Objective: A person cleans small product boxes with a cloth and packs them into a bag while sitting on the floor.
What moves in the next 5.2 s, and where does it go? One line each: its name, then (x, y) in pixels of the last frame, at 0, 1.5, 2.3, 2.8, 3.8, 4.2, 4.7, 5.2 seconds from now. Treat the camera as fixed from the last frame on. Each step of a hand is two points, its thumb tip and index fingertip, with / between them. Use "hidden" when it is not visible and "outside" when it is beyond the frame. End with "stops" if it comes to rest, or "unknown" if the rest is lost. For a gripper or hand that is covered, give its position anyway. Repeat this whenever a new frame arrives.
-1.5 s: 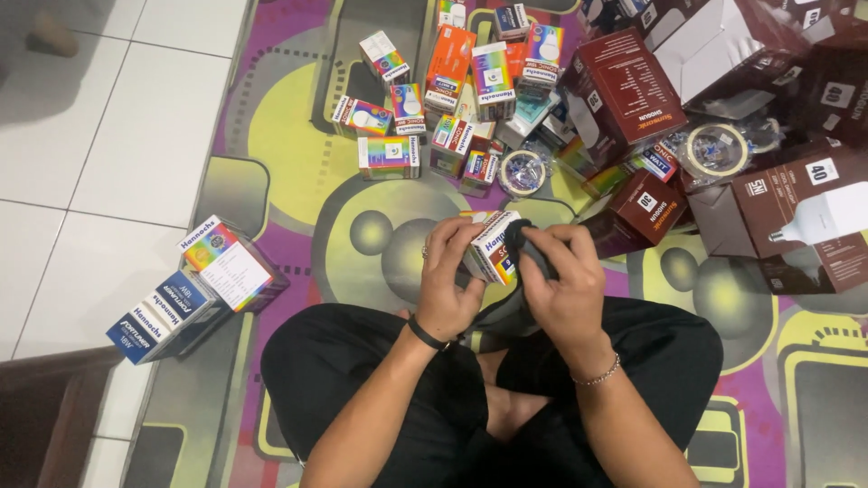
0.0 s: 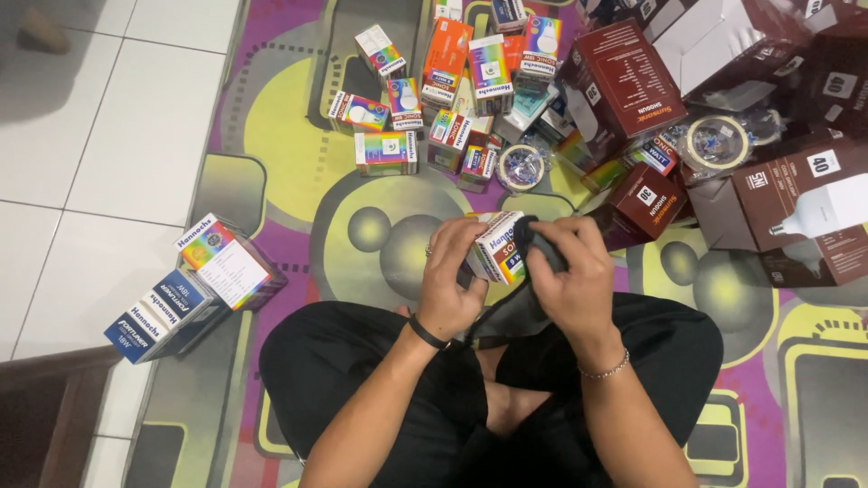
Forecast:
dark grey cloth: (518, 298) (560, 300) (538, 277) (537, 279) (513, 273) (505, 281) stops
rainbow Hannochs 9W bulb box: (498, 248) (525, 273) (507, 258) (510, 254) (497, 251) stops
left hand: (481, 264)/(487, 220) (506, 280)/(503, 247) (480, 253)/(492, 219) (491, 262)/(481, 217) (493, 259)/(496, 231) (474, 244)/(487, 227) stops
right hand: (538, 243)/(533, 225) (580, 231)/(584, 221) (552, 251)/(550, 236) (546, 254)/(545, 237) (512, 260)/(512, 240) (505, 268)/(500, 251) stops

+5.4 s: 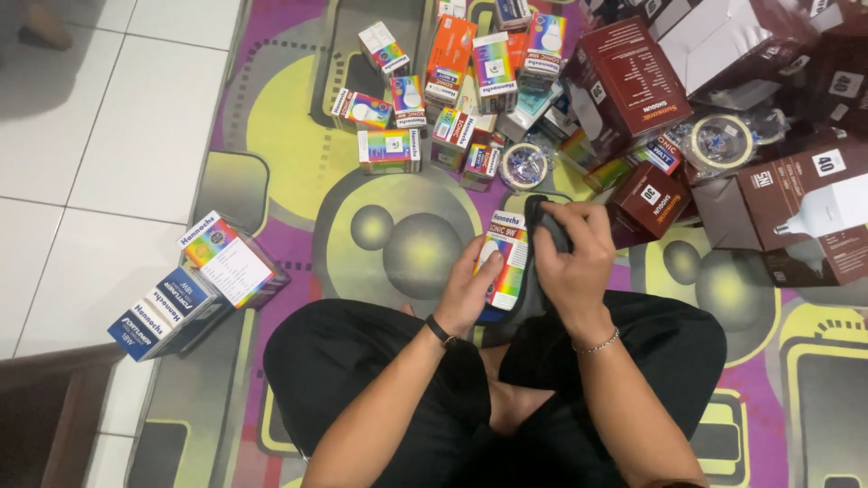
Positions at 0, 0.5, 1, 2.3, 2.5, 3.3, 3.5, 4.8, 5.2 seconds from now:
dark grey cloth: (534, 278) (535, 275) (536, 277) (538, 259) (507, 277) (525, 276) (543, 286) (492, 269) (521, 252)
rainbow Hannochs 9W bulb box: (506, 260) (506, 260) (505, 257) (504, 249) (495, 241) (496, 243) (503, 249) (491, 241) (492, 256)
left hand: (499, 255)/(503, 236) (502, 255)/(501, 232) (492, 248)/(491, 227) (476, 239)/(484, 217) (471, 236)/(475, 215) (468, 241)/(476, 224) (482, 250)/(493, 232) (467, 236)/(457, 204) (485, 245)/(475, 208)
right hand: (546, 222)/(545, 205) (547, 231)/(544, 213) (548, 241)/(544, 225) (544, 246)/(541, 230) (510, 278)/(506, 262) (532, 250)/(534, 229) (563, 243)/(575, 221) (499, 268)/(492, 251) (527, 233)/(524, 217)

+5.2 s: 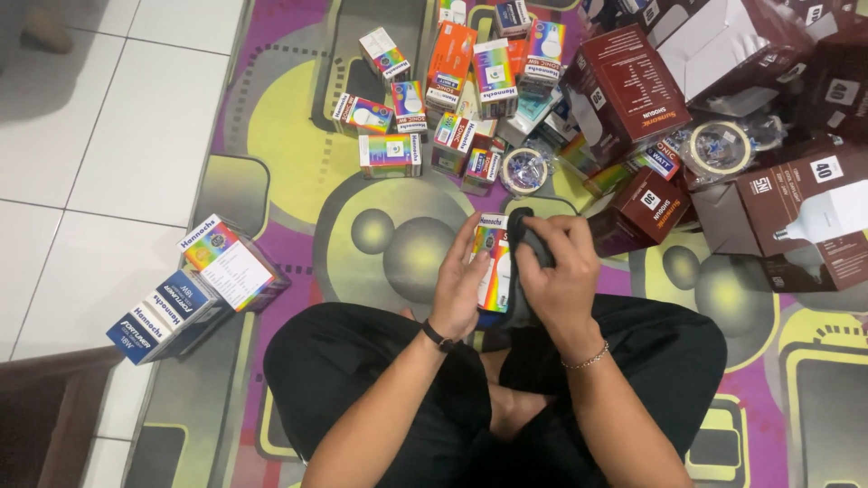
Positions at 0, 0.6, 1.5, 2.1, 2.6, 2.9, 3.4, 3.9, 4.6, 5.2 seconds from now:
dark grey cloth: (522, 258) (486, 267) (538, 285) (529, 274) (508, 297) (453, 274) (342, 258) (269, 285) (290, 258) (488, 211)
rainbow Hannochs 9W bulb box: (494, 262) (494, 246) (499, 277) (496, 261) (483, 240) (437, 195) (288, 207) (216, 253) (211, 267) (211, 267)
left hand: (486, 250)/(476, 214) (472, 240)/(462, 207) (513, 289)/(493, 221) (516, 293)/(490, 214) (500, 257)/(449, 215) (442, 227)/(404, 185) (297, 228)/(276, 222) (227, 289)/(210, 288) (259, 249)/(255, 245) (479, 180)/(479, 173)
right hand: (528, 239)/(525, 223) (492, 266)/(488, 251) (538, 237)/(534, 232) (525, 250)/(519, 239) (525, 231)/(518, 218) (452, 212)/(459, 185) (306, 207)/(307, 192) (233, 258)/(235, 241) (283, 209)/(292, 209) (501, 170)/(509, 149)

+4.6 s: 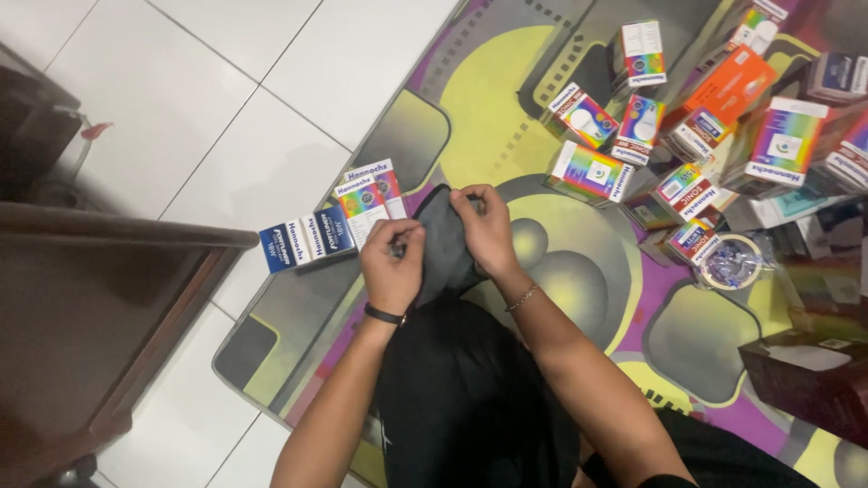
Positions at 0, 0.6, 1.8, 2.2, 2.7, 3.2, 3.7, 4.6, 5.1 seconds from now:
dark grey cloth: (441, 247) (672, 301) (758, 405) (747, 393) (803, 410) (805, 424) (755, 392) (751, 446) (695, 386)
small rainbow Hannochs 5W bulb box: (686, 241) (686, 241) (721, 360) (694, 355) (715, 386) (689, 385) (697, 365) (701, 355) (691, 351)
left hand: (420, 229)/(420, 225) (691, 270)/(694, 260) (716, 337)/(712, 295) (667, 306)/(702, 301) (708, 366)/(728, 321) (690, 362)/(711, 328) (703, 353)/(713, 309) (680, 334)/(699, 311) (666, 316)/(685, 289)
right hand: (455, 191)/(460, 192) (717, 266)/(741, 246) (799, 369)/(827, 349) (759, 372)/(774, 353) (794, 391)/(824, 371) (797, 397)/(820, 380) (743, 382)/(761, 362) (780, 419)/(803, 400) (678, 387)/(696, 372)

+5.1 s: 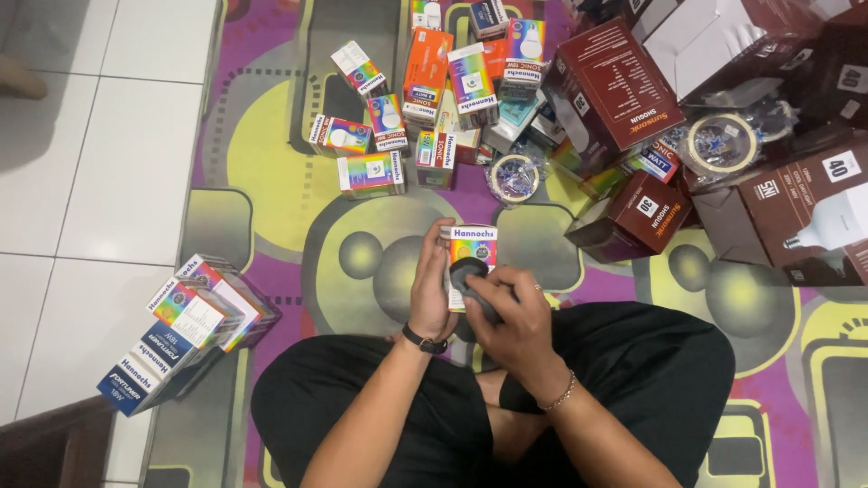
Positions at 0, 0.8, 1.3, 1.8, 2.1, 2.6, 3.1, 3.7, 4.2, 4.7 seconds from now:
dark grey cloth: (475, 287) (531, 280) (514, 294) (524, 277) (521, 288) (526, 286) (530, 282) (543, 289) (512, 289) (520, 294)
small rainbow Hannochs 5W bulb box: (471, 263) (489, 274) (481, 270) (485, 270) (485, 269) (488, 271) (499, 278) (494, 266) (484, 274) (486, 270)
left hand: (442, 248)/(450, 220) (488, 268)/(470, 227) (505, 306)/(480, 228) (514, 299)/(483, 231) (511, 301)/(484, 233) (509, 300)/(490, 238) (517, 313)/(502, 245) (513, 299)/(481, 229) (505, 295)/(486, 237) (501, 292)/(479, 236)
right hand: (467, 295)/(468, 277) (540, 241)/(543, 226) (512, 267)/(510, 253) (515, 274)/(512, 259) (509, 280)/(500, 270) (512, 276)/(509, 265) (519, 262)/(514, 252) (564, 247)/(565, 236) (489, 281)/(491, 270) (503, 284)/(506, 277)

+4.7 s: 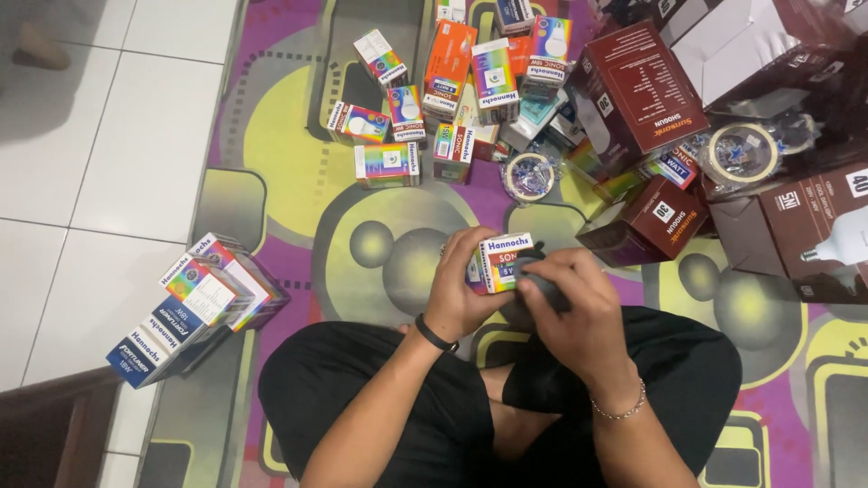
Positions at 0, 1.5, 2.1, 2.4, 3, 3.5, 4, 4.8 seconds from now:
dark grey cloth: (536, 287) (515, 286) (512, 287) (494, 288) (527, 269) (533, 264) (522, 257) (496, 281)
small rainbow Hannochs 5W bulb box: (500, 263) (493, 254) (487, 253) (483, 244) (494, 256) (499, 265) (494, 263) (489, 254)
left hand: (515, 286)/(495, 228) (486, 250)/(473, 209) (486, 249)/(469, 209) (474, 240)/(458, 202) (499, 264)/(489, 226) (484, 248)/(482, 215) (486, 244)/(486, 213) (475, 243)/(480, 210)
right hand: (520, 277)/(523, 270) (508, 262)/(512, 246) (515, 242)/(517, 230) (484, 274)/(485, 261) (525, 246)/(530, 232) (529, 237)/(533, 224) (514, 237)/(515, 225) (490, 254)/(491, 245)

